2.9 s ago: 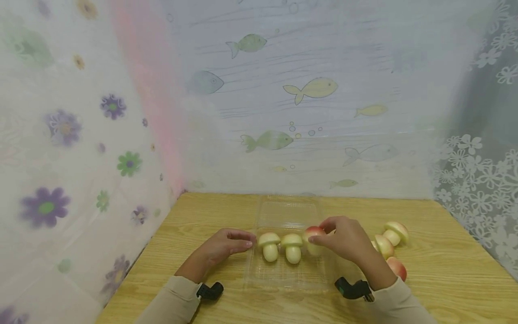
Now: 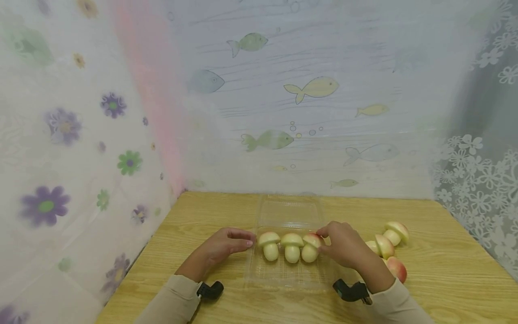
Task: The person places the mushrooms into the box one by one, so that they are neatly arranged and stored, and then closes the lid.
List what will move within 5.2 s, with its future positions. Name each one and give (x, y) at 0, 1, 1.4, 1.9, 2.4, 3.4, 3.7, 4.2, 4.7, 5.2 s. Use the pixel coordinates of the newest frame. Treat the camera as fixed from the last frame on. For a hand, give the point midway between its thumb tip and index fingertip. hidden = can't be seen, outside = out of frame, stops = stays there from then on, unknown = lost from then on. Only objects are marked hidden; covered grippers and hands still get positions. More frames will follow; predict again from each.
right hand: (314, 244) (314, 242) (319, 235) (336, 228) (364, 219) (402, 231) (399, 236) (392, 237) stops

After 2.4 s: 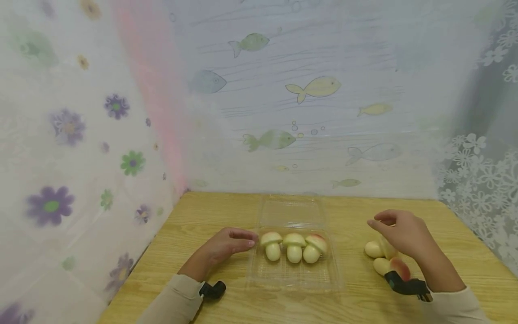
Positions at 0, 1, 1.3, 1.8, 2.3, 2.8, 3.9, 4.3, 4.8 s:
cream toy mushroom with red-tinged cap: (397, 234) (397, 234) (394, 232) (392, 231) (392, 229) (394, 229) (404, 215) (397, 208) (378, 207)
right hand: (366, 219) (405, 232) (402, 236) (395, 237) (394, 235) (394, 234) (408, 214) (398, 205) (377, 204)

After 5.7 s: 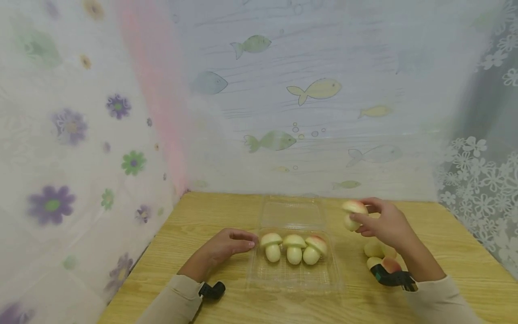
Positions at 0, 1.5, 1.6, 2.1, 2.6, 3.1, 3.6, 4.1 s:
cream toy mushroom with red-tinged cap: (354, 214) (331, 222) (331, 223) (323, 219) (310, 218) (298, 229) (289, 238) (284, 244)
right hand: (349, 208) (330, 218) (329, 219) (319, 214) (306, 214) (294, 225) (288, 233) (281, 240)

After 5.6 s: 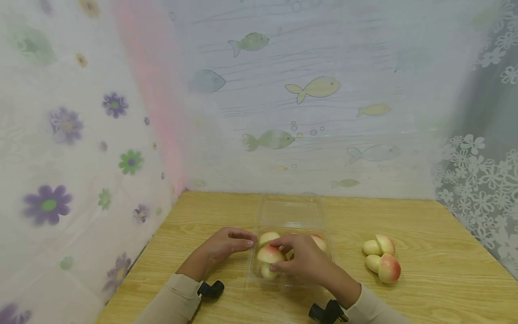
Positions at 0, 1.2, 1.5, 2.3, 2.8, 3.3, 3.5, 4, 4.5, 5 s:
right hand: (266, 257) (263, 262) (263, 263) (262, 262) (262, 263) (263, 262) (263, 261) (278, 247) (311, 229) (345, 210)

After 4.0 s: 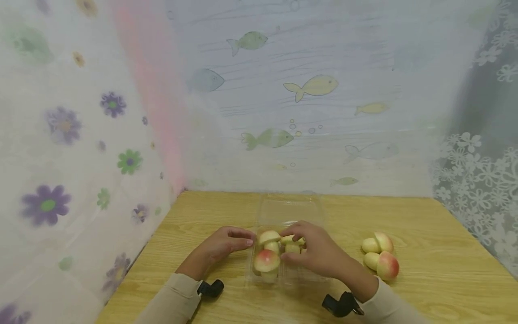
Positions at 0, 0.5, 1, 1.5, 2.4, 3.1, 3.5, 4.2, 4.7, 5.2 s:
cream toy mushroom with red-tinged cap: (377, 244) (377, 244) (377, 244) (377, 244) (377, 244) (376, 244) (376, 244) (378, 240) (377, 233) (376, 228)
right hand: (277, 246) (310, 227) (344, 209) (367, 207) (383, 227) (380, 234) (379, 235) (381, 232) (380, 225) (377, 221)

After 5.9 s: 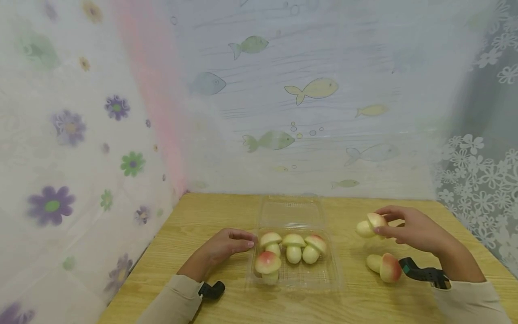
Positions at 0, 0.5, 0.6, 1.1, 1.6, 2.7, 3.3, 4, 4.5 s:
cream toy mushroom with red-tinged cap: (372, 226) (367, 218) (367, 218) (360, 216) (348, 211) (319, 216) (309, 224) (302, 235) (299, 242)
right hand: (370, 220) (367, 211) (367, 211) (359, 208) (344, 204) (315, 212) (304, 221) (297, 230) (294, 236)

